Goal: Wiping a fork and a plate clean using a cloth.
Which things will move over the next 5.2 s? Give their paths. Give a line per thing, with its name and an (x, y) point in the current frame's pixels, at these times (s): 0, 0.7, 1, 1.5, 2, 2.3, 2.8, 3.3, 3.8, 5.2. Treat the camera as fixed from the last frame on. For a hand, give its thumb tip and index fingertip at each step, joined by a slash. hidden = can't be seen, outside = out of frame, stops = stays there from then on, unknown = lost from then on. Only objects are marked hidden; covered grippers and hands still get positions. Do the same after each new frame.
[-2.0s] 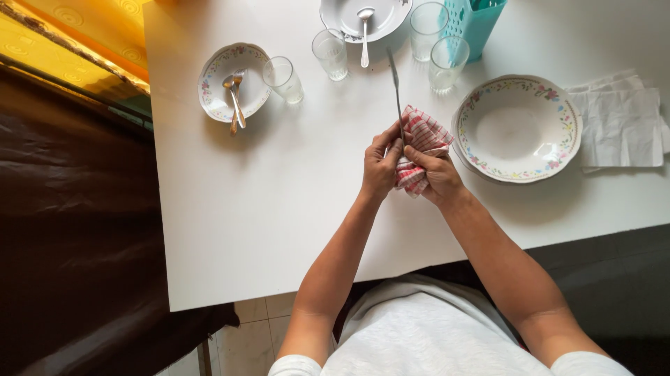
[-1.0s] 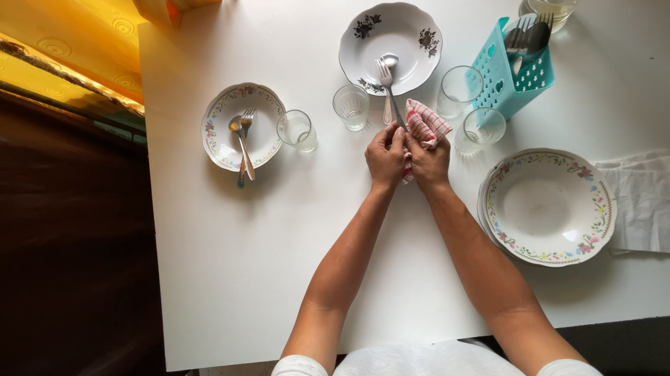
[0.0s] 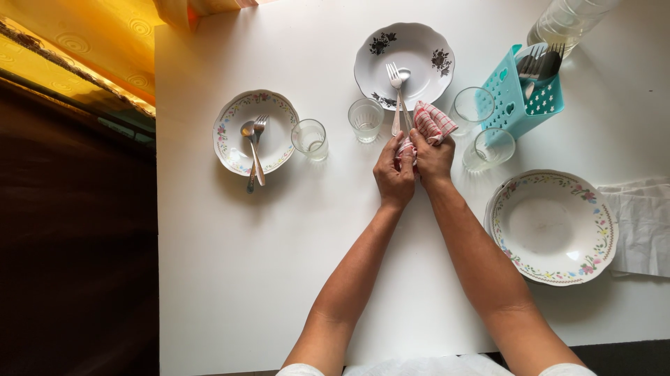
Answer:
metal fork: (401, 99) (398, 89) (398, 90) (399, 91) (386, 96) stops
red and white checked cloth: (428, 128) (425, 122) (424, 122) (425, 122) (425, 123) (425, 125) (431, 133) (433, 140) (510, 181) (591, 175)
deep plate with colourful floral rim: (553, 227) (553, 227) (553, 227) (553, 227) (553, 227) (553, 227) (553, 227) (553, 227) (553, 227) (556, 197)
left hand: (408, 148)/(400, 132) (408, 143)/(398, 124) (408, 143)/(398, 125) (408, 142)/(402, 128) (408, 142)/(402, 129) (407, 142)/(402, 130) (413, 151)/(410, 136) (419, 156)/(414, 142) (458, 177)/(457, 159) (496, 183)/(487, 163)
right hand: (413, 131)/(418, 117) (410, 121)/(417, 106) (410, 122)/(417, 104) (410, 122)/(416, 105) (410, 123)/(415, 109) (414, 127)/(418, 115) (421, 136)/(423, 120) (431, 134)/(426, 129) (526, 174)/(520, 161) (581, 179)/(597, 164)

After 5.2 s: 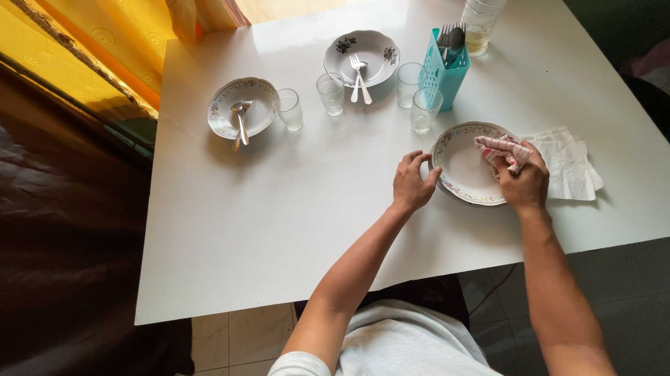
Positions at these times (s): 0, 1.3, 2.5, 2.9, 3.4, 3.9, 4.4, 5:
red and white checked cloth: (502, 154) (438, 167) (348, 174) (336, 163) (344, 163) (323, 172) (327, 175) (330, 189)
deep plate with colourful floral rim: (475, 163) (396, 172) (326, 180) (325, 175) stops
left hand: (438, 170)/(430, 157) (373, 187)/(353, 162) (298, 173)/(316, 175) (297, 174)/(316, 172) (304, 174)/(317, 172) (294, 175)/(311, 173) (300, 175)/(314, 175) (291, 175)/(313, 180)
right hand: (495, 157)/(505, 146) (435, 171)/(437, 159) (328, 203)/(326, 173) (311, 189)/(315, 155) (320, 188)/(322, 156) (306, 200)/(303, 170) (310, 202)/(309, 172) (311, 218)/(311, 187)

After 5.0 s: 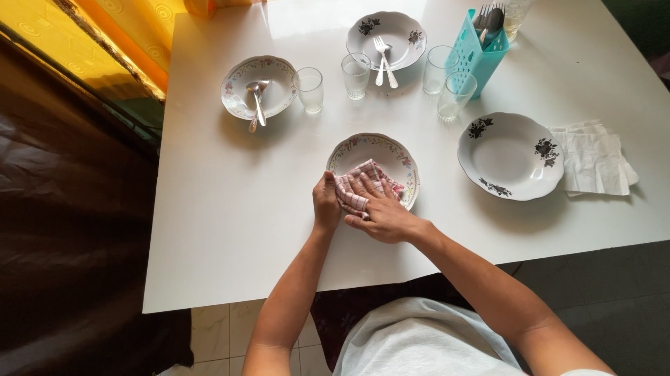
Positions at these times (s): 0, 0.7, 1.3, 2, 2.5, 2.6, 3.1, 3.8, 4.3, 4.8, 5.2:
red and white checked cloth: (365, 189) (377, 151) (378, 193) (353, 186) (386, 183) (389, 174) (360, 161) (363, 189) (364, 161) (385, 163) (371, 176)
right hand: (346, 219)/(344, 186) (352, 180)/(354, 145) (357, 223)/(354, 193) (332, 221)/(330, 181) (367, 212)/(359, 185) (370, 200)/(367, 169) (338, 187)/(338, 155) (350, 218)/(338, 191) (349, 191)/(339, 164) (364, 194)/(358, 165) (360, 210)/(347, 182)

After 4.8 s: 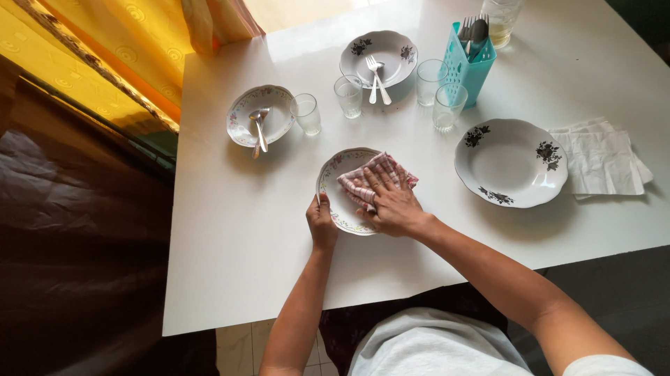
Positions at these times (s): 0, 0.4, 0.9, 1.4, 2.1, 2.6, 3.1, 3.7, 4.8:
red and white checked cloth: (377, 180) (363, 193) (373, 178) (373, 197) (376, 189) (365, 168) (372, 192) (376, 163) (371, 174)
deep plate with colourful floral rim: (360, 191) (368, 191) (368, 188) (370, 188) (373, 192) (371, 185) (376, 194) stops
left hand: (322, 193)/(335, 191) (329, 196)/(339, 191) (329, 192)/(336, 197) (329, 193)/(336, 196) (330, 193)/(336, 195) (331, 192)/(334, 196) (333, 196)/(339, 196) stops
right hand: (358, 211)/(351, 183) (354, 227)/(341, 200) (364, 206)/(350, 183) (363, 224)/(351, 205) (361, 218)/(358, 190) (353, 194)/(342, 166) (364, 223)/(351, 197) (359, 189)/(352, 157) (368, 202)/(349, 174)

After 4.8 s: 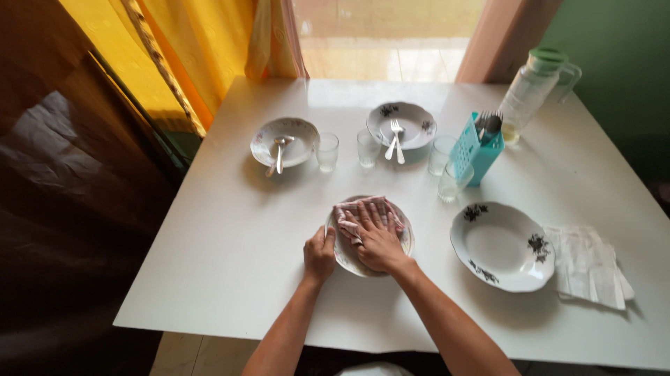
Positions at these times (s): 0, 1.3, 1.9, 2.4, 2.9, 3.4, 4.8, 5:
red and white checked cloth: (366, 218) (364, 232) (380, 239) (369, 227) (376, 228) (374, 229) (366, 226) (368, 228)
left hand: (330, 227)/(334, 235) (334, 229)/(339, 234) (337, 232)/(342, 237) (340, 222)/(346, 225) (337, 216)/(342, 224) (336, 217)/(344, 222) (338, 216)/(347, 217) (336, 215)/(347, 214)
right hand: (357, 243)/(347, 213) (347, 259)/(342, 231) (367, 264)/(357, 232) (352, 252)/(349, 219) (364, 253)/(352, 223) (363, 251)/(355, 223) (352, 255)/(344, 224) (354, 257)/(346, 225)

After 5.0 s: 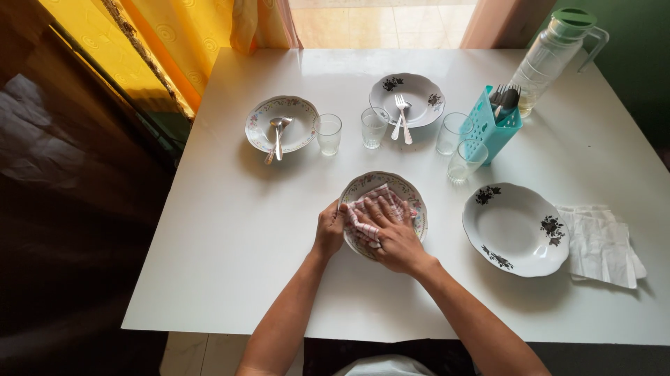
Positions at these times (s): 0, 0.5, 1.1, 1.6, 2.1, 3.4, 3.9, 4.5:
red and white checked cloth: (377, 213) (369, 205) (367, 216) (367, 203) (368, 226) (383, 232) (369, 226) (385, 221)
right hand: (364, 243)/(354, 211) (348, 228)/(348, 196) (349, 244)/(344, 212) (347, 227)/(346, 197) (354, 255)/(350, 222) (369, 259)/(360, 232) (338, 258)/(345, 218) (369, 238)/(363, 219)

